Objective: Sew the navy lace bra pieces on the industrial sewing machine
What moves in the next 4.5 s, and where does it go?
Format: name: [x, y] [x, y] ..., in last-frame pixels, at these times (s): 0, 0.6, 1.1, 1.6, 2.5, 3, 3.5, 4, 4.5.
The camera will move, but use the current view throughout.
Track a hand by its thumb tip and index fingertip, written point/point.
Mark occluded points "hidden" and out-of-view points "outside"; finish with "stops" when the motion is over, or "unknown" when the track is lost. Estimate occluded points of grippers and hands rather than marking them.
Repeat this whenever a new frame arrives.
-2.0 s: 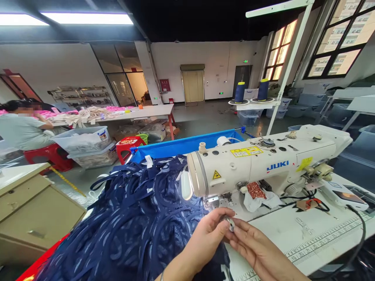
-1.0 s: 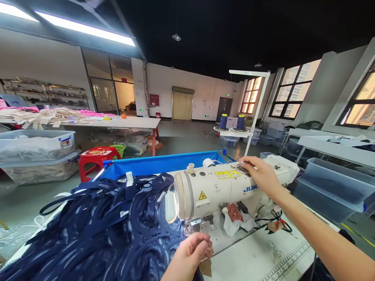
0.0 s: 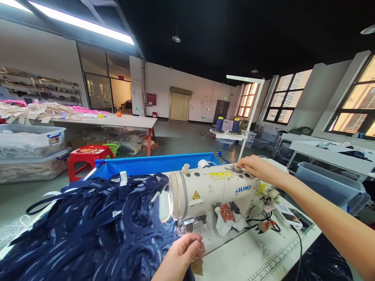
bobbin with navy thread: hidden hidden hidden [221, 245] [216, 247] [212, 248] [212, 249] [211, 251] hidden
left hand: [202, 240]/[204, 244] [201, 240]/[203, 243] [201, 240]/[206, 241] [214, 265]/[214, 261] [211, 263]/[209, 252] [213, 269]/[211, 258] [212, 265]/[209, 258] [209, 258]/[208, 250] [212, 264]/[212, 254]
right hand: [248, 164]/[238, 164] [259, 184]/[257, 188] [274, 180]/[274, 193] [221, 240]/[216, 236] unknown

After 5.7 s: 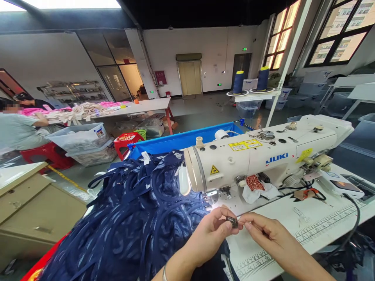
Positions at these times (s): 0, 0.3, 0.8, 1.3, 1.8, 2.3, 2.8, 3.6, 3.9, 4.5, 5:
metal bobbin case: [232, 222] [230, 220] [231, 219] [231, 219] [231, 221] [238, 232] [236, 228] [235, 225] [233, 224] [232, 227] [233, 228]
left hand: [236, 224]/[237, 222] [234, 223]/[236, 222] [233, 223]/[237, 219] [234, 224]/[237, 219] [236, 226]/[238, 221] [243, 237]/[245, 228] [239, 232]/[243, 221] [238, 231]/[240, 226] [236, 229]/[238, 225] [232, 229]/[237, 225] [235, 231]/[237, 228]
right hand: [246, 226]/[237, 223] [247, 225]/[237, 225] [248, 226]/[240, 229] [250, 225]/[241, 229] [252, 220]/[244, 223] [253, 211]/[247, 216] [254, 211]/[247, 215] [272, 225]/[265, 237] unknown

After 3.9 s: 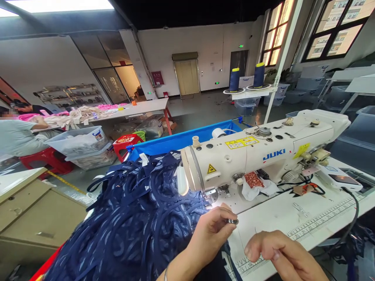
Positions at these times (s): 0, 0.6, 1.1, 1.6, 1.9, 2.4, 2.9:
left hand: [236, 227]/[237, 222] [232, 227]/[236, 223] [234, 229]/[236, 226] [234, 233]/[240, 231] stops

